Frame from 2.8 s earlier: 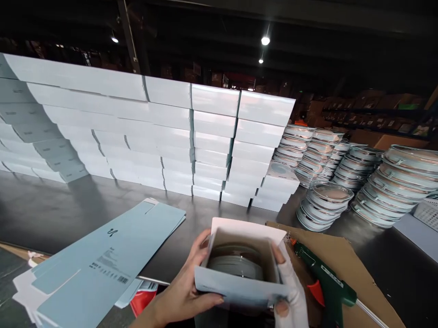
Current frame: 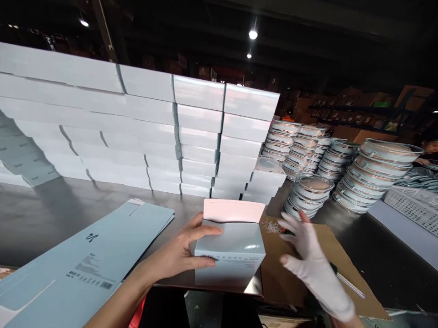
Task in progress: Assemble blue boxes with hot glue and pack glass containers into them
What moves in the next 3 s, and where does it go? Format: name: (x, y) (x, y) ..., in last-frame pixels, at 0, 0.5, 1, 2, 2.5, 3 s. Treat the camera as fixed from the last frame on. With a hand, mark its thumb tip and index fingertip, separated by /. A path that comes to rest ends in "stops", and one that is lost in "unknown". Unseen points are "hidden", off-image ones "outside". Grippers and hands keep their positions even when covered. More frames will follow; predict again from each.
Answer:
light blue cardboard box: (231, 248) (229, 254) (258, 263) (276, 165) stops
light blue cardboard box: (86, 262) (86, 262) (86, 262) (97, 263) (190, 306) (230, 290)
left hand: (214, 260)/(223, 235) (217, 255)/(223, 248) (209, 239)/(211, 217) (121, 216)/(95, 228) (162, 294)/(163, 282) (202, 292)/(210, 250)
right hand: (287, 256)/(296, 218) (249, 264)/(240, 246) (267, 313)/(272, 256) (279, 235)/(273, 218) (234, 305)/(236, 270) (265, 286)/(282, 251)

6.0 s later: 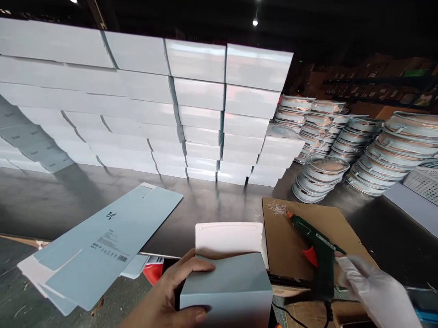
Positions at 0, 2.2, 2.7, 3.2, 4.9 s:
green hot glue gun: (320, 246) (326, 247) (326, 247) (326, 247) (262, 234)
light blue cardboard box: (227, 282) (241, 246) (229, 256) (231, 233) (239, 230)
clear oval container: (327, 169) hidden hidden (229, 216) hidden
left hand: (203, 312)/(210, 269) (207, 258)/(216, 221) (212, 264)/(220, 224) (214, 253)/(211, 208) (238, 234)/(239, 211)

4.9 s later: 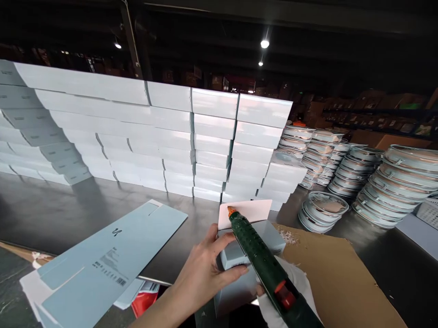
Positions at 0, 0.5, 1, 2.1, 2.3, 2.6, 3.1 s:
green hot glue gun: (267, 266) hidden hidden (341, 290) stops
light blue cardboard box: (243, 260) (245, 256) (236, 253) (228, 251) (270, 262) (314, 150) (293, 156)
left hand: (242, 264)/(243, 238) (232, 261)/(234, 236) (218, 263)/(228, 236) (205, 235)/(206, 224) (218, 247)/(216, 219) (173, 235)/(175, 231) (138, 222)/(116, 226)

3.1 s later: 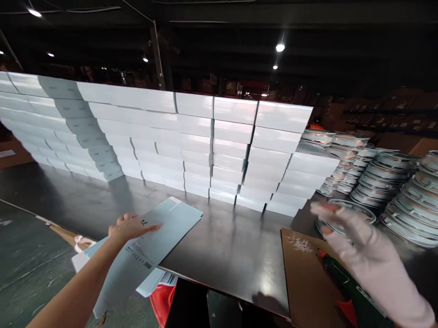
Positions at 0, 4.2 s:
light blue cardboard box: (140, 251) (243, 318)
left hand: (161, 218)/(143, 220) outside/(223, 294)

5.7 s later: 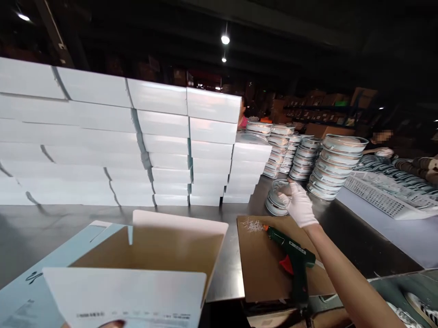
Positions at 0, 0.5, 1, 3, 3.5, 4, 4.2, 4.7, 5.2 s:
green hot glue gun: (294, 252) (294, 252) hidden (228, 258) (260, 252) (284, 248) (285, 251) stops
light blue cardboard box: hidden (184, 273) (199, 282) (206, 256) (207, 255) (204, 255) (204, 260) (198, 263) (227, 260)
clear oval container: (281, 193) (267, 204) (213, 248) hidden hidden hidden hidden hidden hidden

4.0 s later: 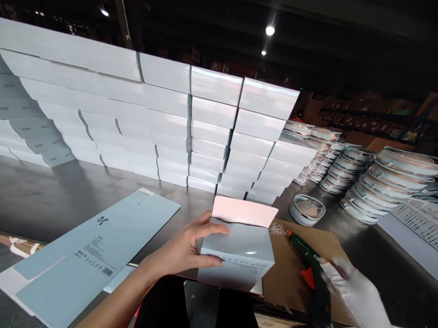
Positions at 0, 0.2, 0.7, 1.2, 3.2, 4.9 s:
green hot glue gun: (313, 264) (324, 270) (324, 270) (324, 270) (324, 270) hidden
light blue cardboard box: (237, 248) (236, 252) (233, 254) (259, 260) (306, 135) (306, 135)
light blue cardboard box: (97, 246) (97, 246) (97, 246) (97, 246) (231, 311) (225, 295)
left hand: (221, 264)/(230, 235) (225, 262)/(227, 237) (220, 262)/(229, 252) (214, 243)/(214, 216) outside/(218, 300) (196, 313)/(205, 273)
right hand: (313, 258)/(316, 248) (266, 265)/(279, 211) (247, 270)/(240, 257) (246, 299)/(267, 254) (263, 294)/(260, 267) unknown

